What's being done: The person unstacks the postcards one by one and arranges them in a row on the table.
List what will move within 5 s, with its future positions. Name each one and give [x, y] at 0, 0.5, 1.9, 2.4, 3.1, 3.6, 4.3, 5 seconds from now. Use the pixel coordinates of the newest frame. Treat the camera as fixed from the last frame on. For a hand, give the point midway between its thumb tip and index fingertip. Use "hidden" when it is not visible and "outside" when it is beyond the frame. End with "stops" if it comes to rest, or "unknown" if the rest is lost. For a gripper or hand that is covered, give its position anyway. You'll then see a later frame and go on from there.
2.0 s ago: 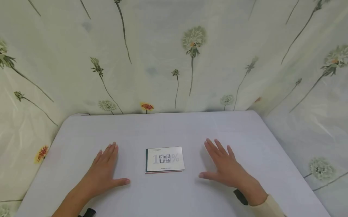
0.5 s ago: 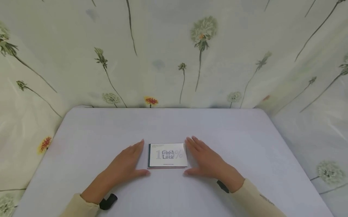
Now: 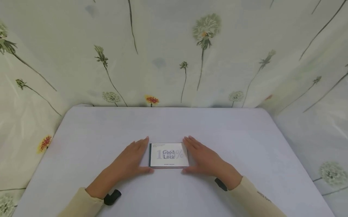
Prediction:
white "Good Luck" postcard: [169, 155] [169, 155] [167, 152] [167, 148] [165, 145] [164, 140] [165, 133] [166, 127]
left hand: [158, 152] [162, 152] [161, 150] [160, 147] [158, 145] [157, 140] [160, 133] [161, 127]
right hand: [189, 153] [189, 152] [188, 150] [187, 146] [185, 142] [184, 138] [185, 132] [185, 126]

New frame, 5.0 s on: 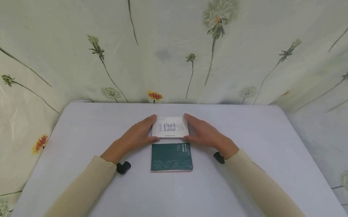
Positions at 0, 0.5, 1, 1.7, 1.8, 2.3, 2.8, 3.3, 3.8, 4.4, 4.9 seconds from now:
white "Good Luck" postcard: [170, 127] [169, 121] stops
left hand: [165, 127] [164, 122] [164, 118] unknown
right hand: [191, 126] [189, 120] [189, 118] [188, 118] [188, 118] [188, 117] [188, 125] [189, 143] [190, 155] stops

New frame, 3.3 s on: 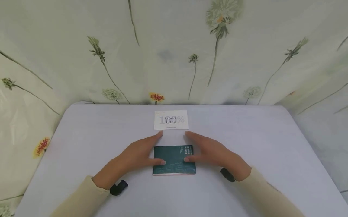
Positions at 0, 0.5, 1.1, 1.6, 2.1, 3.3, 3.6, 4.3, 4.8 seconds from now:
dark green postcard with small text: [174, 160] [174, 160] [175, 161] [174, 161] [175, 161] [181, 153] [185, 149] [198, 132] [202, 124]
left hand: [170, 146] [169, 158] [166, 160] [166, 159] [167, 160] [176, 153] [180, 150] [190, 134] [194, 125]
right hand: [192, 145] [193, 158] [194, 159] [194, 159] [195, 159] [203, 152] [207, 148] [215, 132] [218, 124]

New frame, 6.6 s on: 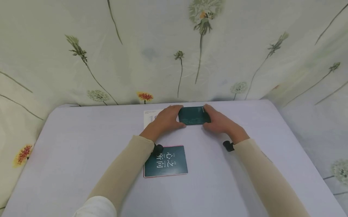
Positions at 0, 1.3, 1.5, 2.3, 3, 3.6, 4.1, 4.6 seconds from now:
left hand: [190, 116] [187, 117] [185, 118] [182, 128] [178, 141] [165, 156] [160, 161] [160, 162]
right hand: [210, 114] [204, 116] [200, 119] [193, 133] [188, 149] [184, 159] stops

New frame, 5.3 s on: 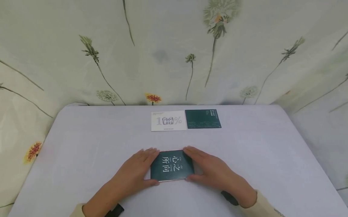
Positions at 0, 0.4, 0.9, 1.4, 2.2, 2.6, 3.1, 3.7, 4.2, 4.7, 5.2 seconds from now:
dark green postcard with large white Chinese characters: [172, 165] [169, 162] [161, 153] [148, 137] [135, 122] [132, 121] stops
left hand: [166, 165] [163, 161] [154, 153] [142, 139] [131, 123] [128, 121] [128, 121] [130, 121] [146, 131] [163, 155] [167, 165]
right hand: [191, 162] [189, 159] [180, 151] [169, 137] [155, 122] [152, 121] [151, 122] [153, 121] [161, 129] [175, 150] [188, 163]

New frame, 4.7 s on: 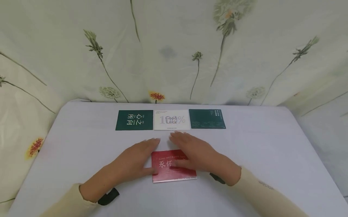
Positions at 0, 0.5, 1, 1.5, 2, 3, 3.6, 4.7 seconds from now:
red postcard with white Chinese characters: [173, 166] [174, 165] [174, 166] [174, 166] [174, 166] [174, 165] [178, 164] [201, 153]
left hand: [166, 155] [169, 165] [170, 167] [170, 168] [170, 168] [171, 167] [171, 165] [191, 154]
right hand: [178, 151] [191, 164] [190, 165] [191, 167] [192, 166] [192, 164] [194, 163] [216, 154]

